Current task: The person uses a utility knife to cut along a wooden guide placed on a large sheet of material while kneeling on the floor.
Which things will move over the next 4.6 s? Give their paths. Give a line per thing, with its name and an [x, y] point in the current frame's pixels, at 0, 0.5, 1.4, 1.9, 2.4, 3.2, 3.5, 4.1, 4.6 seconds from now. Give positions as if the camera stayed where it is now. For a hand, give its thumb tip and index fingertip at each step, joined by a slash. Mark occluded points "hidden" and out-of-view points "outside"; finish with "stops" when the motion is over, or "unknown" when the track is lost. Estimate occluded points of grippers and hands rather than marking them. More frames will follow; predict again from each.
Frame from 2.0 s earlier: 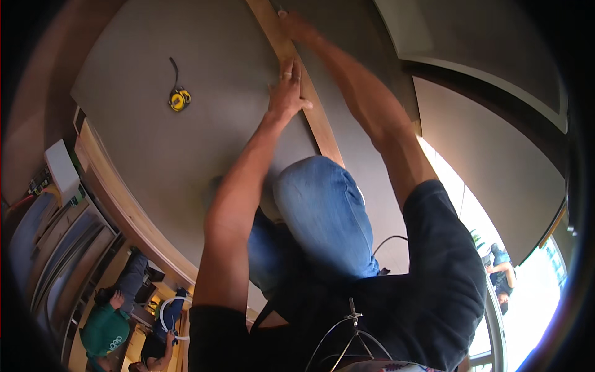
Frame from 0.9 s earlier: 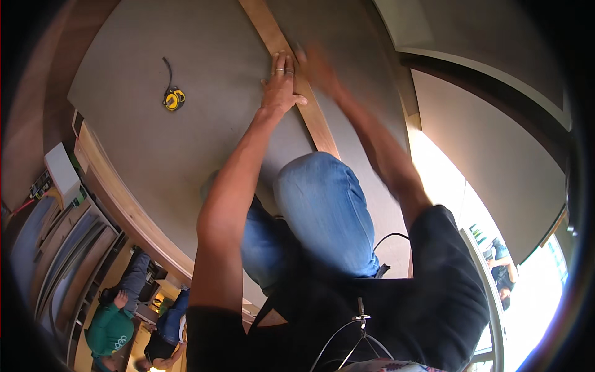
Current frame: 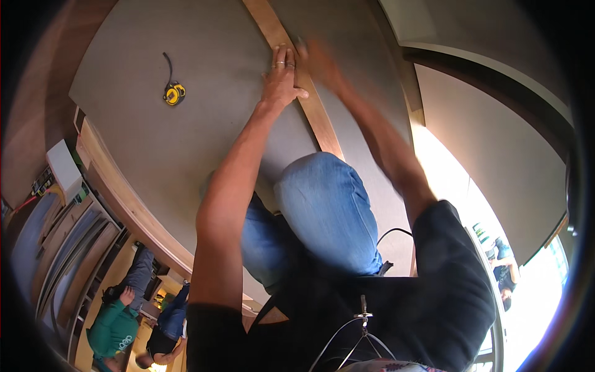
utility knife: [301, 46] [301, 37] [308, 46] [298, 42] [305, 36] [365, 114] [387, 52] [386, 51] [371, 31]
right hand: [299, 48]/[307, 43] [298, 47]/[300, 43] [306, 54]/[310, 49] [290, 53]/[299, 46] [303, 41]/[309, 42] [355, 120]/[367, 117] [380, 57]/[392, 52] [381, 58]/[391, 51] [369, 39]/[378, 29]

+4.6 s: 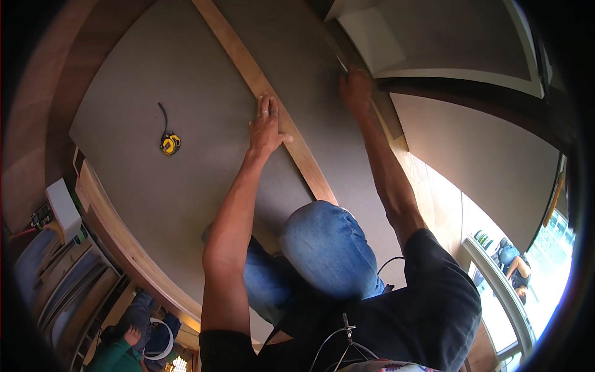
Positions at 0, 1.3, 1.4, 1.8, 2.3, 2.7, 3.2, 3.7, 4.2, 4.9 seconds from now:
utility knife: [344, 69] [353, 53] [353, 54] [286, 67] [266, 70] [315, 135] [288, 98] [359, 94] [356, 85] [354, 78]
right hand: [343, 77]/[350, 66] [339, 59]/[344, 59] [341, 59]/[345, 59] [280, 68]/[291, 67] [262, 82]/[270, 76] [313, 142]/[319, 139] [284, 106]/[290, 97] [353, 95]/[360, 90] [354, 91]/[359, 79] [349, 86]/[353, 71]

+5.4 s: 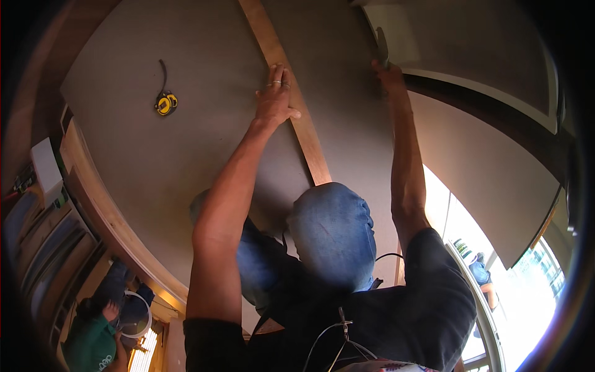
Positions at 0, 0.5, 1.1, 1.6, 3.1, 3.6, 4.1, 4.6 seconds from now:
utility knife: [384, 56] [383, 55] [373, 110] [391, 144] [356, 257] [346, 241] [382, 201] [292, 101]
large gray sheet: [277, 181] [275, 180] [252, 184] stops
right hand: [372, 60]/[375, 64] [370, 61]/[372, 63] [357, 111]/[364, 106] [384, 153]/[385, 149] [346, 263]/[348, 258] [341, 245]/[342, 241] [376, 210]/[382, 202] [295, 113]/[299, 102]

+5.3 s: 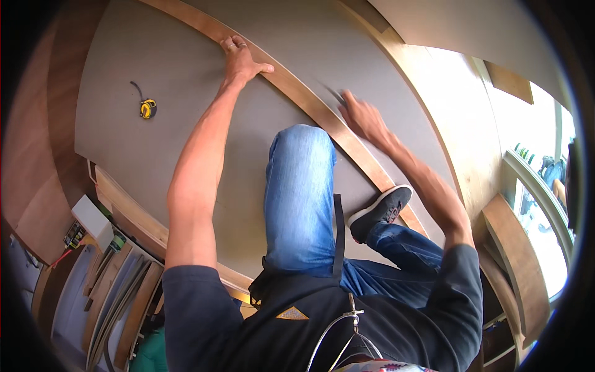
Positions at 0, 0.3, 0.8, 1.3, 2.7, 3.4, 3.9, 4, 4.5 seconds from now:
utility knife: [339, 99] [248, 35] [369, 146] [255, 42] [373, 112] [336, 98] [260, 52] [269, 61] [288, 68]
left hand: [273, 68]/[235, 40] [272, 71]/[238, 40] [274, 68]/[235, 38] [271, 71]/[239, 43] [257, 72]/[227, 45] [279, 81]/[252, 57] [285, 87]/[254, 53] [284, 84]/[248, 55] [283, 87]/[247, 57]
right hand: [343, 112]/[347, 102] [251, 48]/[257, 39] [372, 153]/[375, 146] [262, 56]/[264, 50] [370, 123]/[377, 118] [335, 105]/[338, 98] [261, 58]/[268, 54] [278, 74]/[281, 66] [291, 77]/[297, 69]

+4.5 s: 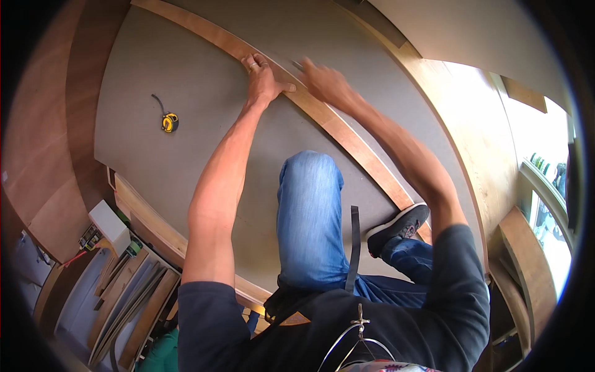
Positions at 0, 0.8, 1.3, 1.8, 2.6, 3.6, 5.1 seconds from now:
utility knife: [298, 67] [328, 87] [318, 92] [374, 64] [373, 46] [375, 31] [386, 169]
left hand: [294, 86]/[257, 56] [292, 86]/[256, 55] [292, 85]/[255, 55] [289, 85]/[252, 56] [289, 84]/[252, 54] [290, 85]/[252, 55] [276, 70]/[245, 44]
right hand: [301, 76]/[308, 68] [329, 93]/[334, 86] [323, 104]/[326, 89] [373, 71]/[378, 68] [369, 54]/[372, 42] [367, 36]/[376, 40] [381, 169]/[387, 171]

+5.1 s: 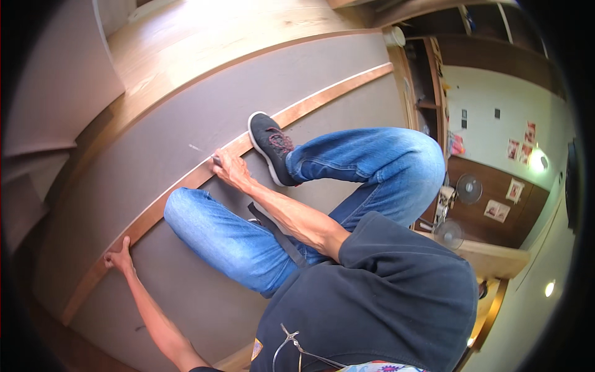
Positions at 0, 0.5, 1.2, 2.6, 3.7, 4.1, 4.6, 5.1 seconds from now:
utility knife: [215, 160] [203, 152] [195, 152] [211, 155] [244, 136] [188, 176] [169, 189] [240, 137]
left hand: [126, 236]/[105, 255] [119, 230]/[99, 252] [116, 225]/[103, 245] [130, 202]/[119, 198] [132, 220]/[117, 213] stops
right hand: [213, 167]/[218, 158] [207, 165]/[207, 152] [201, 158]/[203, 154] [213, 163]/[214, 155] [249, 136]/[248, 129] [197, 175]/[195, 167] [177, 189]/[176, 180] [244, 139]/[239, 133]

